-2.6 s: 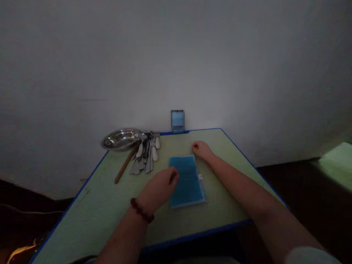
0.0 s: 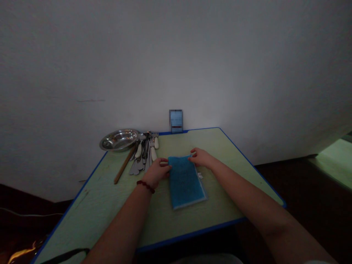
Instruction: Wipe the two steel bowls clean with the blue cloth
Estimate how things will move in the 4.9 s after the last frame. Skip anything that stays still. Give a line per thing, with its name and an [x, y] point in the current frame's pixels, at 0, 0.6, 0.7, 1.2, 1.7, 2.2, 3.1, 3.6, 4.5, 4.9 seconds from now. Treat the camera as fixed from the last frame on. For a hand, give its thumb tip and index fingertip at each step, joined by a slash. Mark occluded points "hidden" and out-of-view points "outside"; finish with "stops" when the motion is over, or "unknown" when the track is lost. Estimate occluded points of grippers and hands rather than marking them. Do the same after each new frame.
left hand: [171, 166]/[170, 162] [169, 166]/[170, 162] [167, 165]/[168, 163] [156, 159]/[156, 159] [158, 164]/[158, 163] [149, 160]/[149, 160] [124, 149]/[123, 149] [123, 150]/[121, 152] stops

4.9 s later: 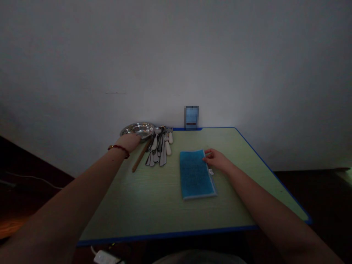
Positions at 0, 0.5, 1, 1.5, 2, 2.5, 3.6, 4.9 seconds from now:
steel bowl: [138, 131] [138, 131] [138, 131] [137, 130] [136, 129] [137, 129] [142, 123] [183, 127]
left hand: [138, 141]/[140, 142] [139, 141]/[139, 140] [137, 141]/[141, 138] [137, 140]/[140, 138] [137, 138]/[139, 136] [138, 137]/[139, 136] [140, 135]/[143, 132] [175, 141]/[178, 139]
right hand: [203, 159]/[203, 155] [203, 160]/[203, 155] [203, 160]/[203, 155] [202, 160]/[203, 155] [202, 160]/[203, 155] [202, 157]/[203, 153] [203, 152]/[203, 149] [202, 140]/[201, 141]

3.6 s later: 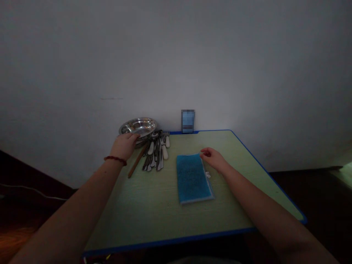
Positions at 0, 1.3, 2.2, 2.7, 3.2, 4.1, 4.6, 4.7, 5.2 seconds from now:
steel bowl: [138, 128] [178, 132] [185, 140] [184, 140] [184, 142] [184, 146] stops
left hand: [137, 140]/[140, 137] [171, 145]/[175, 143] [176, 154]/[181, 152] [172, 155]/[176, 140] [168, 149]/[173, 145] [168, 147]/[175, 143] [168, 150]/[173, 142] [170, 152]/[172, 142] [170, 150]/[169, 141]
right hand: [200, 156]/[200, 152] [198, 144]/[197, 145] [198, 143]/[198, 144] [197, 142]/[197, 142] [199, 145]/[199, 145] [198, 148]/[199, 149] [198, 149]/[199, 149] stops

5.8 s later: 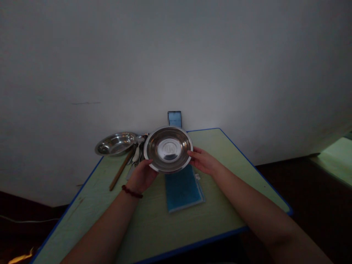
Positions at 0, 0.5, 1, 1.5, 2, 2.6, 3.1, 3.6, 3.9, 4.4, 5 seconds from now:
blue cloth: [183, 187] [183, 187] [183, 187] [183, 187] [183, 185] [185, 179] [185, 173] [186, 172] [185, 171] [186, 167] [186, 164]
steel bowl: [168, 150] [166, 147] [165, 147] [165, 147] [164, 147] stops
left hand: [154, 159]/[156, 148] [153, 158]/[153, 147] [152, 156]/[153, 145] [152, 157]/[154, 146] [152, 157]/[153, 148] [152, 157]/[153, 146] [152, 157]/[153, 146] [151, 157]/[152, 146] [151, 157]/[152, 148] stops
right hand: [187, 153]/[185, 148] [187, 157]/[185, 155] [187, 167]/[189, 162] [186, 172]/[193, 169] [186, 180]/[193, 176] [188, 171]/[191, 169] [189, 166]/[184, 161] [188, 168]/[183, 160] [188, 167]/[184, 160] [190, 163]/[185, 157] [191, 161]/[187, 156]

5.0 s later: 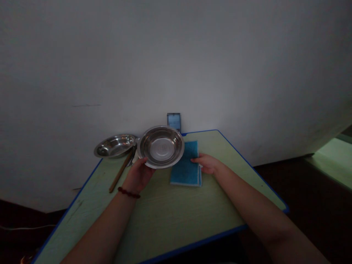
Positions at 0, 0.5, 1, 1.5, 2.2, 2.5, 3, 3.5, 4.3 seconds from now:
blue cloth: [185, 164] [188, 157] [190, 156] [189, 157] [186, 167] [185, 167] [187, 166] [188, 165] [191, 156]
right hand: [190, 162]/[185, 157] [191, 156]/[189, 151] [192, 155]/[190, 150] [192, 157]/[190, 151] [195, 163]/[188, 160] [194, 165]/[187, 161] [189, 160]/[188, 161] [190, 162]/[190, 152] [193, 155]/[192, 153]

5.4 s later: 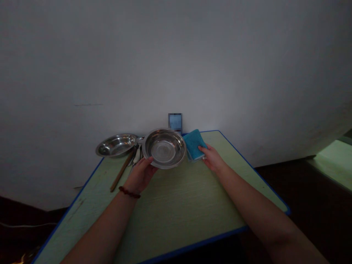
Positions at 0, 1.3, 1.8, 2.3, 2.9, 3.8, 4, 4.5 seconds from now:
blue cloth: [195, 144] [190, 144] [182, 148] [181, 150] [182, 151] stops
steel bowl: [164, 149] [167, 151] [168, 152] [169, 152] stops
left hand: [154, 157]/[155, 154] [157, 157]/[159, 159] [158, 158]/[160, 158] [159, 157]/[162, 157] [159, 158]/[161, 157] [162, 158]/[162, 155] stops
right hand: [196, 147]/[195, 144] [195, 155]/[187, 142] [192, 160]/[179, 152] [188, 160]/[175, 154] [187, 161]/[176, 157] [188, 162]/[176, 159] stops

